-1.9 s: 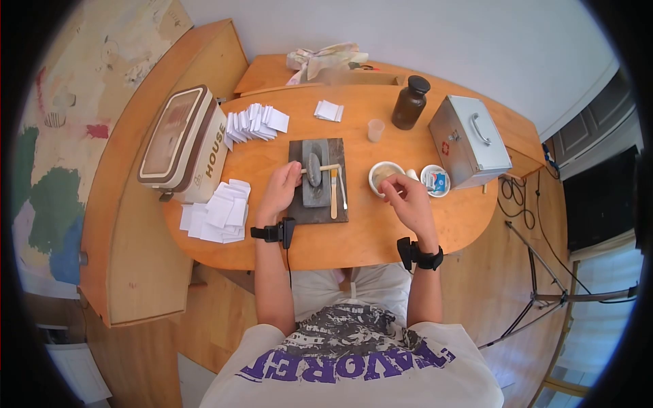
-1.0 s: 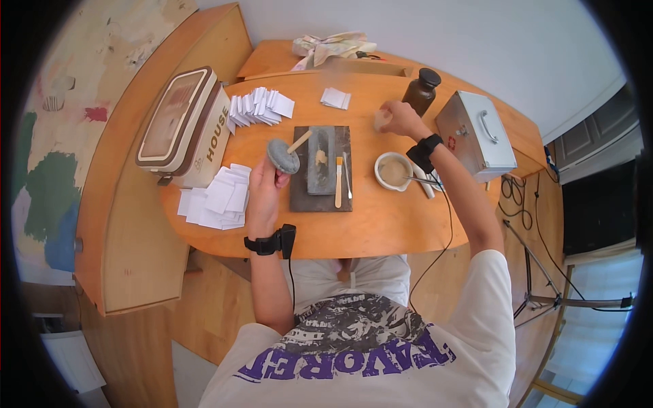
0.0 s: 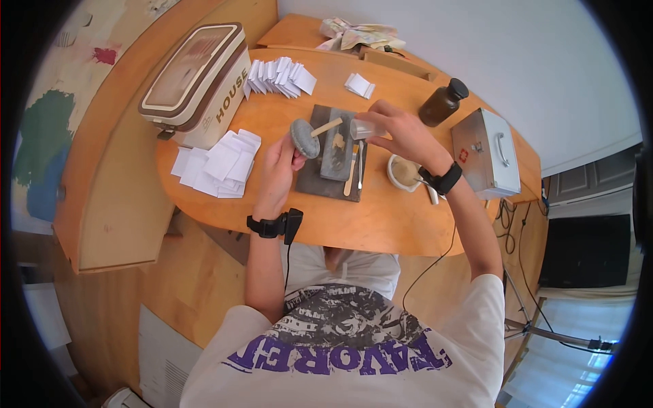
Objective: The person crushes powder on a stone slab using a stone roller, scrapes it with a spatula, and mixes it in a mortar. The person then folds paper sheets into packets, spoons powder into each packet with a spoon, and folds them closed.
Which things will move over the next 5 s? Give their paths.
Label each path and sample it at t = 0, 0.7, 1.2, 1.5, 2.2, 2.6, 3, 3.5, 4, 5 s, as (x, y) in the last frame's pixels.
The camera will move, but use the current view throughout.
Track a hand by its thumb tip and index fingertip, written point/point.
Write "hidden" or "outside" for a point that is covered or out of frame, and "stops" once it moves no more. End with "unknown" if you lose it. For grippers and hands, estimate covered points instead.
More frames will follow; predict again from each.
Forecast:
stone roller wheel with wooden axle: (304, 139) (299, 139) (299, 140) (298, 140) (300, 142) (303, 140) (303, 141) (335, 136) (342, 141) (342, 140)
small translucent plastic cup: (365, 129) (353, 134) (350, 135) (349, 135) (366, 134) (409, 113) stops
left hand: (291, 132)/(300, 152) (284, 133)/(295, 153) (285, 135)/(296, 153) (285, 135)/(297, 151) (288, 137)/(294, 154) (289, 132)/(299, 152) (290, 133)/(298, 153) (324, 124)/(325, 146) (330, 140)/(328, 138) (331, 141)/(319, 140)
right hand: (373, 140)/(360, 117) (359, 146)/(346, 123) (358, 147)/(344, 123) (359, 146)/(344, 123) (368, 146)/(364, 124) (405, 122)/(409, 109) (406, 120)/(412, 108) (358, 147)/(361, 138) stops

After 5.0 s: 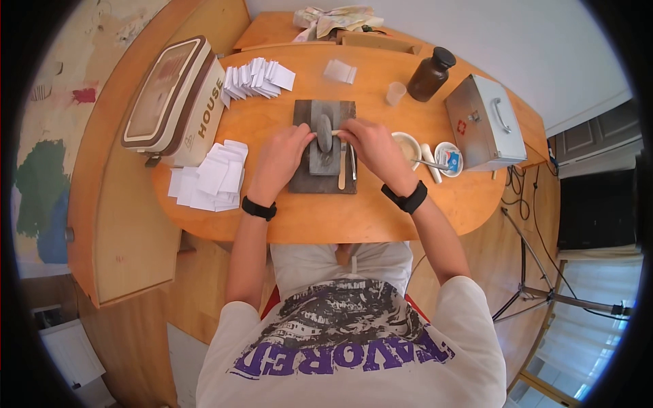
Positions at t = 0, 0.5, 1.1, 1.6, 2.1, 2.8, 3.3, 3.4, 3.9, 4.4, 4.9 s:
stone roller wheel with wooden axle: (324, 134) (326, 127) (326, 150) (327, 114) (322, 151) (323, 126) (325, 138) (325, 126) (325, 143) (324, 115) (324, 148)
left hand: (313, 137)/(300, 138) (313, 129)/(303, 130) (313, 153)/(303, 153) (317, 115)/(306, 115) (310, 155)/(301, 154) (309, 129)/(298, 130) (314, 140)/(303, 142) (313, 127)/(303, 129) (313, 147)/(300, 147) (310, 116)/(304, 117) (312, 151)/(302, 152)
right hand: (342, 135)/(348, 133) (344, 129)/(349, 127) (347, 152)/(352, 148) (346, 118)/(350, 115) (347, 155)/(349, 152) (340, 130)/(347, 127) (346, 145)/(353, 144) (345, 132)/(351, 130) (345, 148)/(350, 146) (342, 116)/(346, 114) (345, 153)/(351, 150)

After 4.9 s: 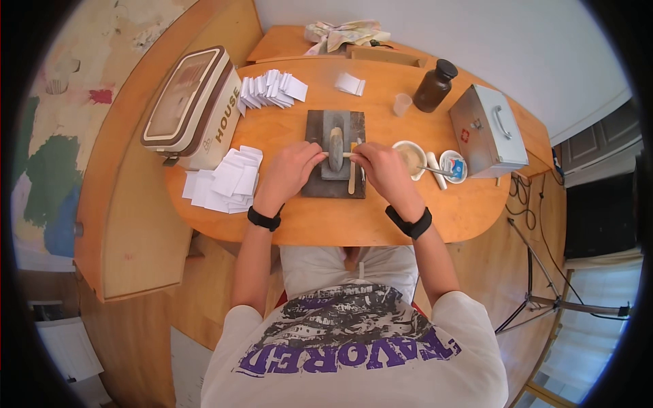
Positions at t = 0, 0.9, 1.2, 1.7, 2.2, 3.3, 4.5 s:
stone roller wheel with wooden axle: (336, 153) (337, 153) (337, 136) (337, 144) (337, 126) (338, 121) (337, 134)
left hand: (325, 156)/(314, 156) (325, 154)/(318, 154) (327, 136)/(318, 137) (327, 147)/(322, 146) (327, 126)/(319, 128) (329, 119)/(321, 120) (328, 133)/(317, 135)
right hand: (355, 158)/(360, 156) (356, 157)/(360, 154) (355, 140)/(359, 137) (357, 146)/(361, 144) (353, 128)/(358, 127) (357, 123)/(362, 122) (357, 134)/(360, 131)

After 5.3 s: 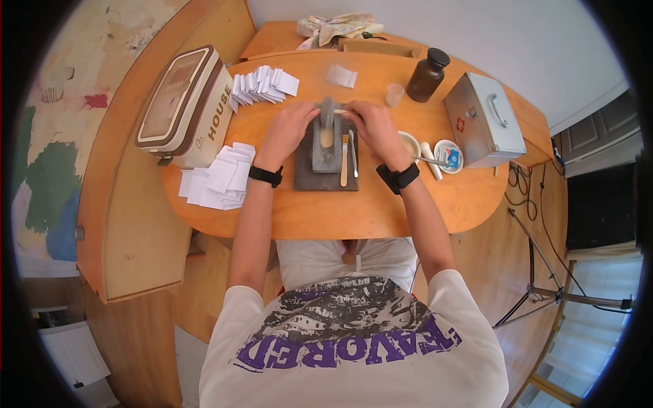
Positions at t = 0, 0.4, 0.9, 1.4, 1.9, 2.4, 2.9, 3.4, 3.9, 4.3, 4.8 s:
stone roller wheel with wooden axle: (326, 112) (327, 150) (326, 120) (327, 145) (326, 121) (326, 141) (326, 113) (329, 117) (314, 115) (322, 118) (322, 125)
left hand: (317, 112)/(311, 112) (316, 151)/(306, 153) (312, 120)/(308, 120) (316, 148)/(308, 148) (314, 122)/(310, 119) (315, 144)/(308, 143) (314, 113)/(310, 113) (316, 118)/(312, 117) (300, 116)/(296, 116) (309, 121)/(305, 120) (321, 110)/(307, 129)
right hand: (346, 115)/(349, 111) (346, 150)/(350, 147) (344, 120)/(348, 118) (345, 150)/(350, 146) (345, 121)/(350, 119) (345, 145)/(350, 143) (346, 115)/(346, 111) (348, 119)/(349, 113) (334, 115)/(336, 110) (341, 117)/(343, 111) (337, 118)/(337, 113)

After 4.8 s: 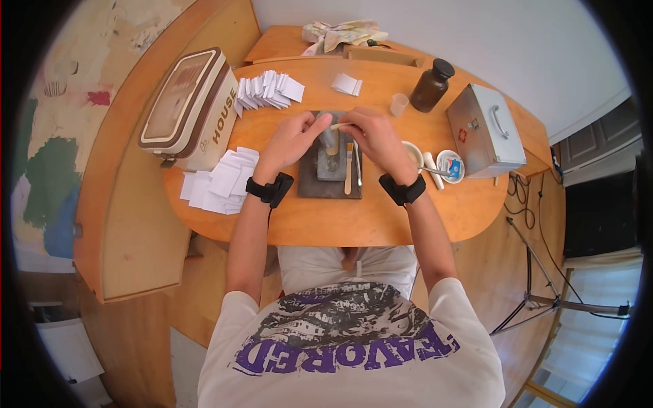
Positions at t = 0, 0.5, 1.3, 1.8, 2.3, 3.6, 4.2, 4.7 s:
stone roller wheel with wooden axle: (329, 134) (323, 132) (315, 126) (316, 125) (319, 125) (318, 124) (311, 131) (309, 140)
small wooden-handled brush: (348, 168) (348, 168) (353, 164) (351, 168) (364, 145) (355, 140) (366, 131) (365, 125)
left hand: (328, 118)/(313, 136) (321, 115)/(316, 136) (304, 110)/(312, 129) (304, 110)/(314, 127) (307, 111)/(316, 128) (305, 110)/(315, 129) (298, 112)/(312, 130) (303, 118)/(316, 132)
right hand: (344, 127)/(344, 122) (350, 126)/(351, 120) (352, 183)/(362, 183) (352, 184)/(363, 186) (358, 151)/(363, 152) (357, 140)/(355, 134) (368, 131)/(363, 128) (367, 125)/(361, 124)

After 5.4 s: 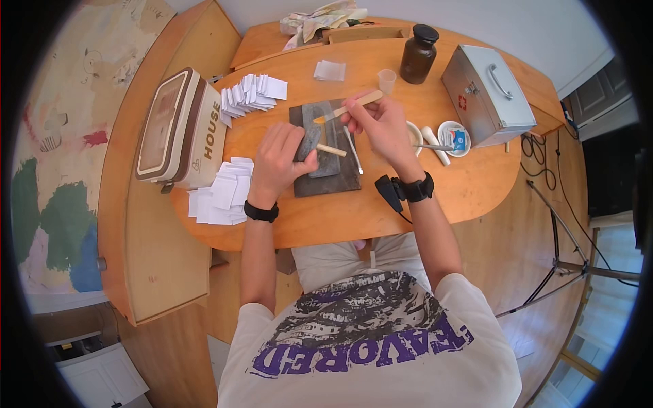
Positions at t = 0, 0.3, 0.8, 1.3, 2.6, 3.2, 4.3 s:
stone roller wheel with wooden axle: (308, 144) (303, 142) (291, 137) (292, 131) (279, 143) stops
small wooden-handled brush: (348, 107) (343, 108) (344, 111) (345, 108) (362, 126) (362, 126) (367, 131)
left hand: (313, 150)/(301, 136) (311, 150)/(295, 135) (267, 135)/(286, 124) (271, 125)/(289, 114) (273, 131)/(272, 142) (274, 130)/(272, 150) (280, 139)/(268, 148)
right hand: (347, 104)/(343, 105) (347, 101)/(341, 104) (345, 104)/(338, 108) (346, 102)/(339, 106) (365, 121)/(362, 122) (366, 121)/(362, 122) (370, 131)/(366, 127)

